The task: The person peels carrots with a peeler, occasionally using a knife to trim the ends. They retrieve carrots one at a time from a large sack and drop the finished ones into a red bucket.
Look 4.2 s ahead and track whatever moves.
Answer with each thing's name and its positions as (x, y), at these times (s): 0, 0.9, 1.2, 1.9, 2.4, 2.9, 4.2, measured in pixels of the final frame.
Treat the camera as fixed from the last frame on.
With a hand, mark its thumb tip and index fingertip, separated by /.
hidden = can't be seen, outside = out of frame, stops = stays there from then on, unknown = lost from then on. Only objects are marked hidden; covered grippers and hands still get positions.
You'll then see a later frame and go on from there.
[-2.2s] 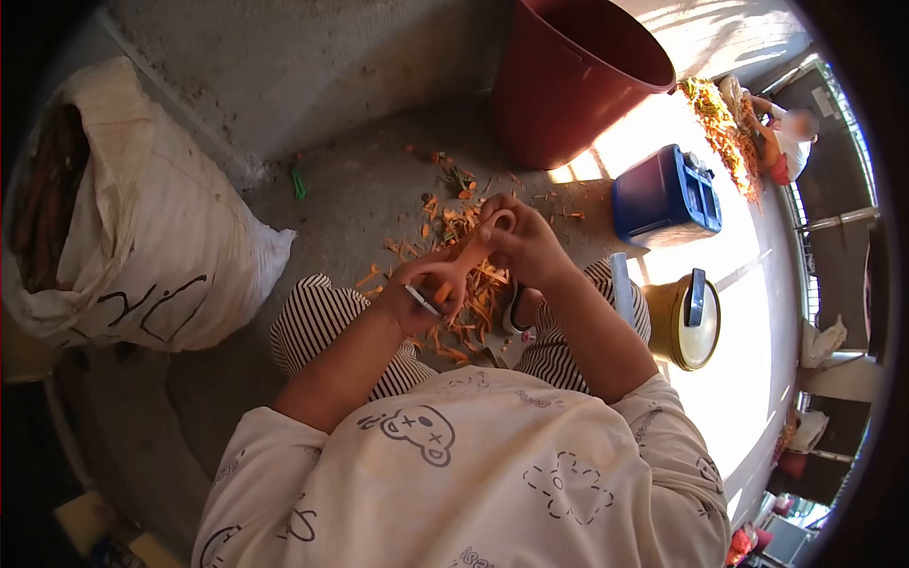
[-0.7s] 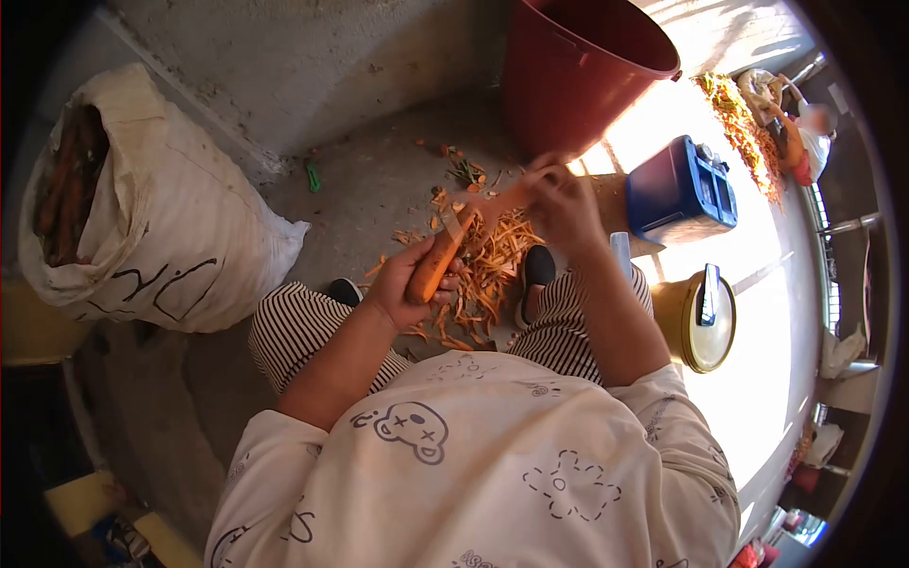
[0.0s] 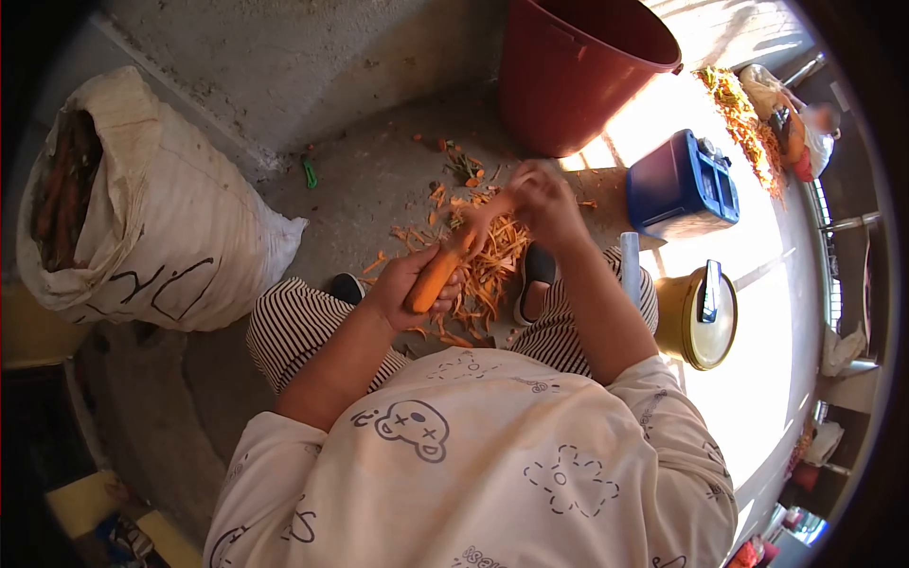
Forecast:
pink Y-shaped peeler: (490, 213) (455, 256) (496, 205) (450, 266) (494, 209) (501, 205) (543, 178)
carrot: (440, 267) (435, 280) (432, 272) (431, 278) (426, 280) (425, 280) (433, 277)
right hand: (517, 183)/(518, 181) (485, 209)/(488, 203) (513, 178)/(517, 174) (465, 232)/(469, 223) (519, 184)/(523, 183) (522, 183)/(527, 180) (553, 160)/(557, 160)

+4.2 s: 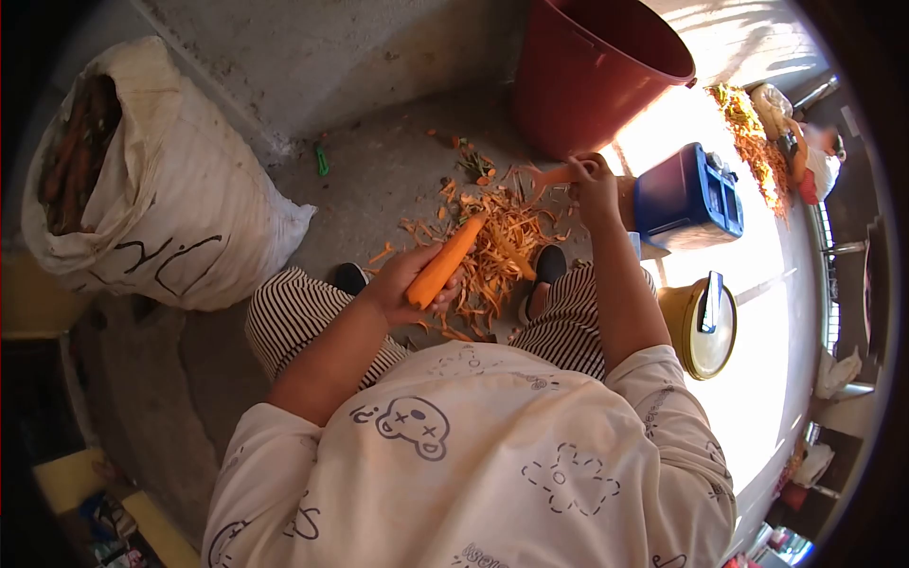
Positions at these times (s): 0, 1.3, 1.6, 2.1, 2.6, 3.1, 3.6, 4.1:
pink Y-shaped peeler: (557, 176) (499, 217) (517, 203) (446, 232) (454, 245) (458, 255) (442, 247) hidden
carrot: (446, 263) (434, 284) (443, 270) (457, 256) (463, 276) (464, 286) (442, 281) (431, 265)
long knife with black handle: (635, 247) (635, 247) (635, 247) (635, 247) (631, 313) (528, 251) (467, 222) (479, 244)
left hand: (438, 241)/(469, 249) (447, 285)/(447, 266) (443, 292)/(441, 269) (458, 253)/(479, 244) (472, 279)/(480, 275) (475, 289)/(483, 285) (457, 281)/(461, 282) (428, 216)/(447, 239)
right hand: (568, 160)/(571, 160) (520, 190)/(522, 191) (531, 182)/(534, 182) (486, 271)/(489, 247) (617, 329)/(644, 322) (535, 281)/(537, 264) (471, 264)/(488, 252) (460, 259)/(480, 243)

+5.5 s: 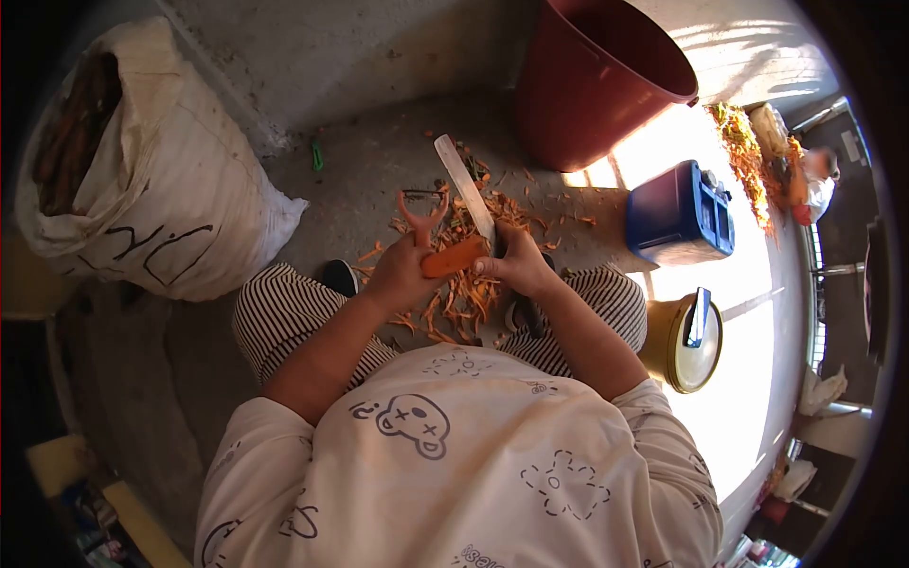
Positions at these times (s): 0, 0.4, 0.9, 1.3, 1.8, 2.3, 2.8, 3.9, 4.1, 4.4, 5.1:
pink Y-shaped peeler: (422, 229) (424, 233) (419, 241) (396, 215) (378, 217) (446, 231) (504, 257) (484, 236) (456, 212) (496, 224) (466, 249)
carrot: (453, 257) (448, 261) (448, 249) (456, 231) (620, 40) hidden hidden hidden hidden hidden hidden
long knife with black handle: (481, 222) (475, 223) (497, 283) (524, 266) (615, 175) (631, 306) (627, 292) stops
carrot with green stem: hidden hidden hidden hidden hidden hidden hidden (74, 160) (363, 175) (467, 241) (431, 241)
left hand: (449, 277)/(443, 259) (447, 281)/(446, 253) (448, 278)/(432, 271) (442, 250)/(427, 247) (403, 244)/(402, 242) (453, 264)/(438, 246) (252, 124)/(243, 104) (67, 155)/(65, 161) (359, 202)/(345, 213) (434, 287)/(440, 269) (414, 226)/(436, 249)
right hand: (470, 264)/(480, 240) (464, 267)/(482, 244) (476, 224)/(473, 253) (498, 213)/(497, 215) (597, 185)/(620, 175) (602, 312)/(650, 288) (489, 269)/(480, 277) (475, 245)/(464, 253) (456, 198)/(433, 210) (471, 224)/(462, 218) (491, 255)/(486, 240)

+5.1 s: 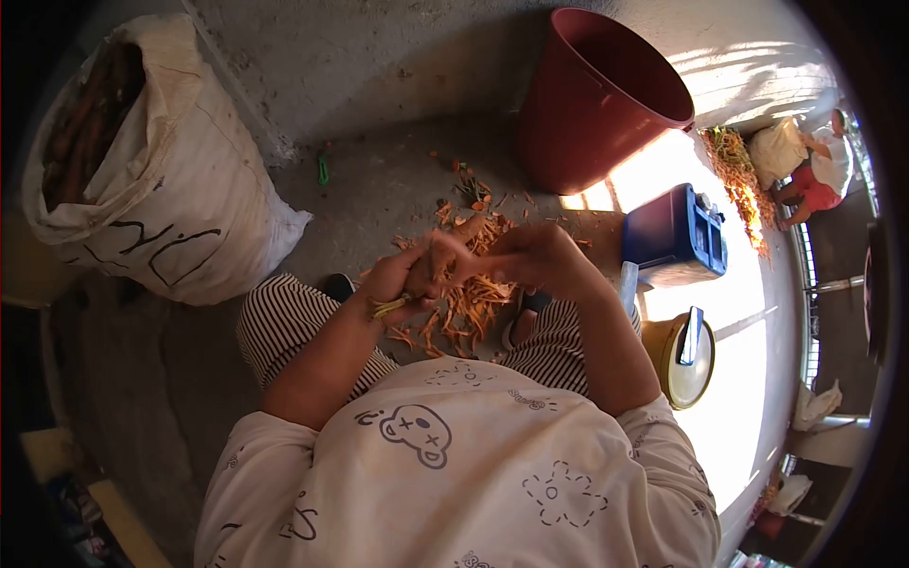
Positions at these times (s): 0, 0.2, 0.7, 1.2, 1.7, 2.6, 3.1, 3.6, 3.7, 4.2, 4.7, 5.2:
pink Y-shaped peeler: (476, 264) (479, 258) (455, 271) (539, 201) (557, 212) (552, 221) (452, 273) (514, 220) (459, 273) (501, 228) (549, 202) (547, 212)
carrot with green stem: (442, 256) (437, 273) (444, 259) (432, 264) (436, 279) (435, 280) (435, 290) (435, 275) (444, 276) (435, 280) stops
left hand: (426, 241)/(446, 263) (432, 254)/(447, 274) (426, 254)/(448, 266) (416, 252)/(442, 264) (417, 264)/(445, 278) (421, 268)/(446, 274) (428, 263)/(448, 277) (425, 267)/(447, 272) stops
right hand: (499, 270)/(494, 256) (501, 250)/(501, 242) (487, 251)/(485, 238) (563, 199)/(569, 187) (574, 198)/(576, 195) (569, 205)/(569, 203) (471, 251)/(478, 238) (542, 207)/(547, 201) (498, 236)/(503, 228) (528, 212)/(534, 206) (566, 194)/(571, 190) (563, 201)/(566, 201)

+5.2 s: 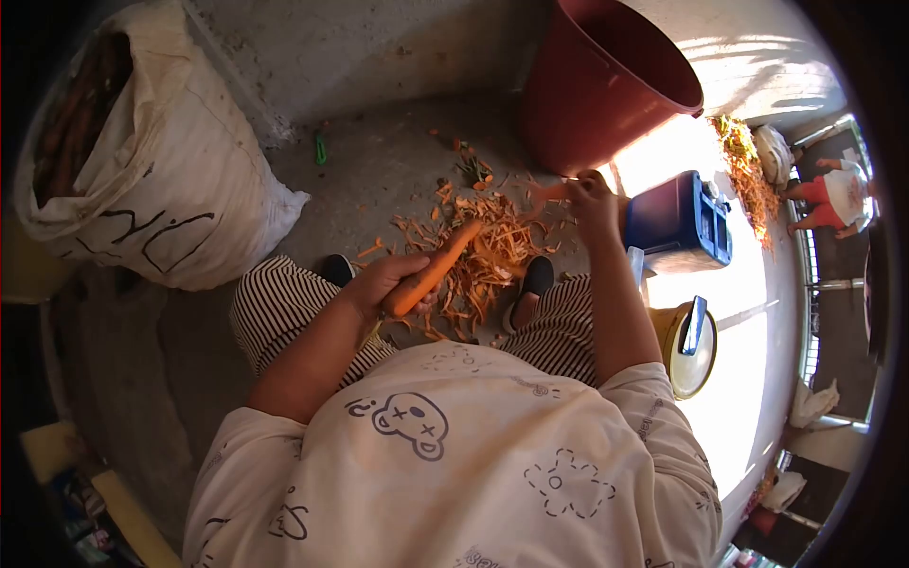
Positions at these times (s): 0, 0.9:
pink Y-shaped peeler: (551, 193) (527, 202)

